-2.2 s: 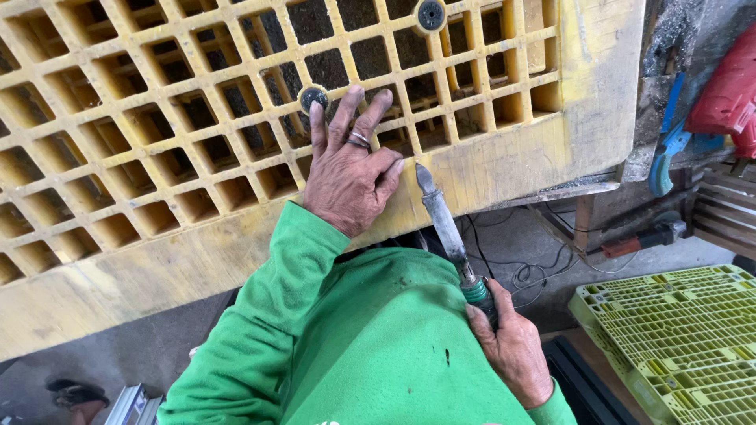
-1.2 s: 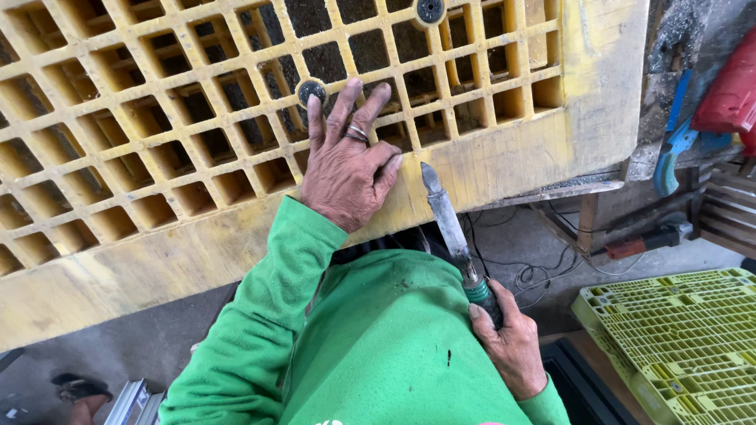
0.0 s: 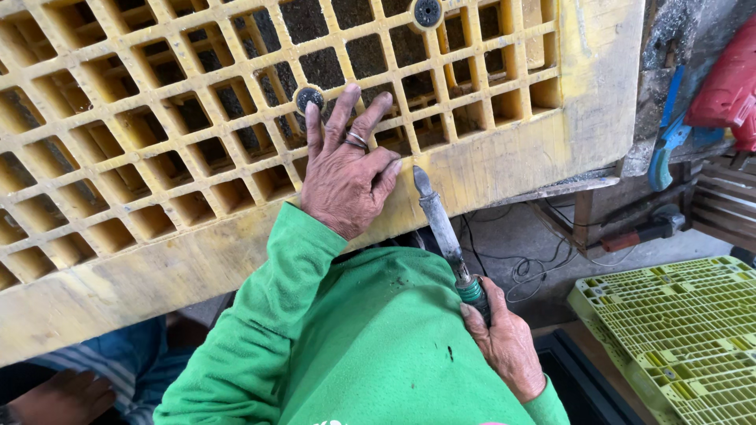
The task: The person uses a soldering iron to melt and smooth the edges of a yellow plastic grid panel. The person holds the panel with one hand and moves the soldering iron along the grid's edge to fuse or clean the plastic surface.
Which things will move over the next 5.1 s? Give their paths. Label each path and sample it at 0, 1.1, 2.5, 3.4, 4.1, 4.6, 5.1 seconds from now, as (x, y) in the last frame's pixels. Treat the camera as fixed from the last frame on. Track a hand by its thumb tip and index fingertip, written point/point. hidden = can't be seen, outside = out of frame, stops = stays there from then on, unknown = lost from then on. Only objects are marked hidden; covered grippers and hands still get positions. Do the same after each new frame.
left hand: (400, 168)/(388, 173) (403, 169)/(390, 172) (401, 164)/(389, 171) (399, 168)/(387, 173) (401, 165)/(390, 170) (399, 160)/(397, 155) (391, 79)/(398, 44)
right hand: (465, 307)/(482, 275) (481, 311)/(497, 280) (473, 311)/(486, 284) (480, 304)/(491, 276) (481, 311)/(493, 283) (471, 317)/(476, 290) (467, 336)/(464, 305)

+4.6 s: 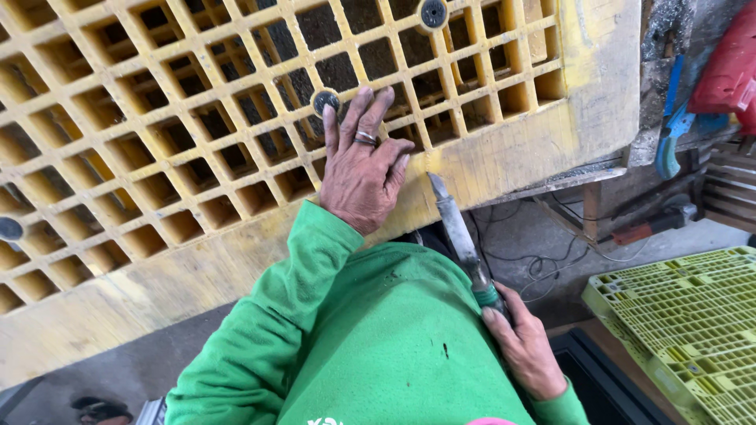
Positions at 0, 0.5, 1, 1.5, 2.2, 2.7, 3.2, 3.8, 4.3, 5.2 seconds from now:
soldering iron with green and black handle: (471, 263) (464, 261) (452, 249) (455, 243) (446, 248) (454, 253) (461, 259) (456, 252) (462, 248) (526, 218)
left hand: (407, 163)/(404, 158) (394, 85)/(399, 52) (391, 85)/(395, 55) (393, 83)/(395, 54) (394, 82)/(398, 55) (396, 82)/(399, 53) (398, 84)/(402, 55) (398, 82)/(404, 54) (399, 82)/(403, 56) (383, 102)/(377, 63)
right hand: (487, 312)/(490, 285) (485, 332)/(479, 302) (469, 315)/(477, 275) (474, 310)/(480, 270) (463, 306)/(469, 268) (472, 311)/(474, 274) (482, 317)/(479, 277) (472, 302)/(475, 265) (479, 305)/(482, 267) (571, 257)/(551, 214)

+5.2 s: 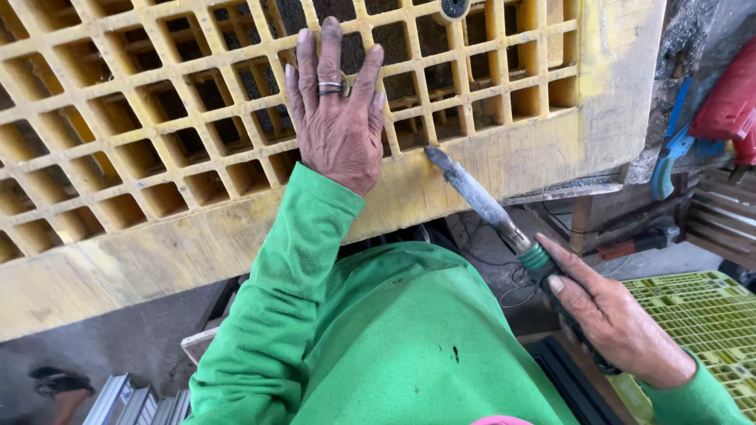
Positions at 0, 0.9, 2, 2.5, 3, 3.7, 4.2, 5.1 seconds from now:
soldering iron with green and black handle: (514, 236) (517, 245) (492, 232) (500, 213) (513, 255) (517, 265) (559, 290) (468, 280)
left hand: (381, 92)/(379, 49) (388, 87)/(389, 54) (397, 86)/(402, 54) (399, 86)/(405, 53) (427, 419)/(453, 414) outside (392, 263)/(372, 218) (368, 309)/(356, 264)
right hand: (555, 283)/(540, 236) (555, 294)/(543, 245) (514, 315)/(509, 250) (563, 308)/(529, 234) (528, 322)/(531, 274) (537, 336)/(532, 284) (571, 355)/(551, 309) (480, 344)/(463, 299)

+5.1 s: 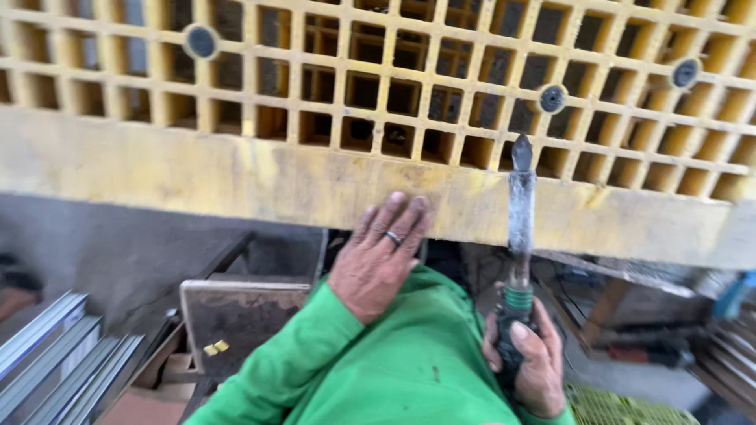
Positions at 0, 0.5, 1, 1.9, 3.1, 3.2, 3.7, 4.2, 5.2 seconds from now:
soldering iron with green and black handle: (520, 267) (515, 293) (508, 281) (503, 269) (486, 266) (488, 265) (498, 257) (496, 256) (492, 261)
left hand: (415, 263)/(429, 210) (457, 234)/(468, 177) (478, 179)/(485, 152) (522, 121)/(521, 110) (522, 123)/(523, 106) (522, 123)/(525, 105) (524, 118)/(528, 102) stops
right hand: (518, 327)/(505, 286) (482, 342)/(521, 313) (499, 331)/(527, 303) (496, 321)/(528, 286) (477, 312)/(507, 291) (478, 310)/(507, 288) (490, 304)/(520, 278) (490, 306)/(522, 278) (483, 306)/(511, 286)

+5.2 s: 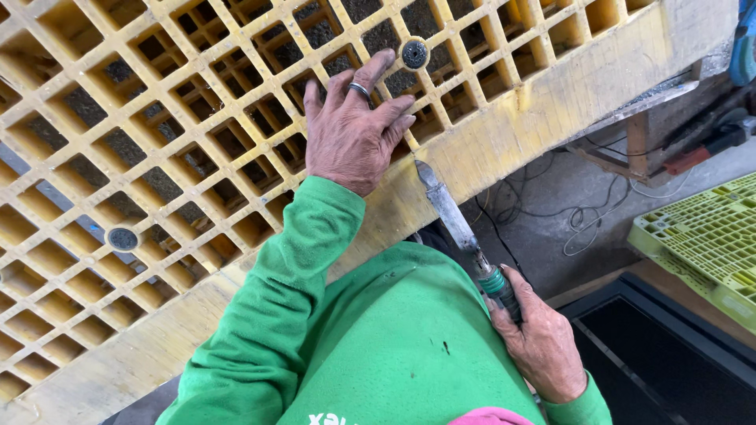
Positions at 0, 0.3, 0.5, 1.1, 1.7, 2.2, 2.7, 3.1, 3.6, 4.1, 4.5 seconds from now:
soldering iron with green and black handle: (476, 255) (474, 253) (474, 253) (474, 264) (475, 257) (481, 250) (494, 259) (485, 259) (473, 258) (470, 262) (475, 267)
right hand: (489, 304)/(506, 266) (490, 301)/(505, 261) (490, 300)/(505, 260) (487, 313)/(500, 278) (489, 303)/(507, 265) (501, 293)/(513, 254) (515, 300)/(522, 268) (503, 306)/(513, 271) (486, 302)/(501, 266) (482, 305)/(493, 273) (489, 314)/(501, 279)

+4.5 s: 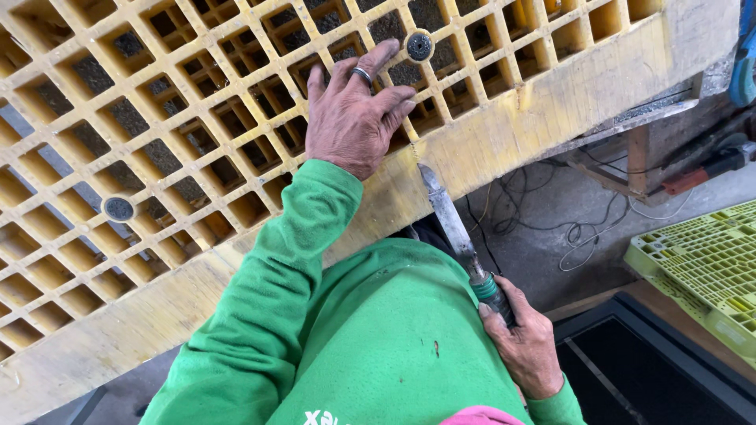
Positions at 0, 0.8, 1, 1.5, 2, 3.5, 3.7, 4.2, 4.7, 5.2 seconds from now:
soldering iron with green and black handle: (470, 260) (476, 252) (478, 251) (484, 259) (473, 260) (486, 265) (486, 264) (478, 251) (485, 242) (486, 273)
left hand: (414, 108)/(409, 97) (416, 113)/(409, 101) (416, 112)/(410, 100) (416, 113)/(411, 96) (415, 107)/(415, 91) (429, 103)/(427, 88) stops
right hand: (482, 307)/(496, 273) (489, 296)/(503, 260) (494, 297)/(503, 264) (501, 308)/(508, 277) (481, 305)/(502, 273) (501, 340)/(509, 283) (498, 336)/(509, 284) (480, 318)/(499, 267) (495, 310)/(507, 253) (511, 335)/(507, 295)

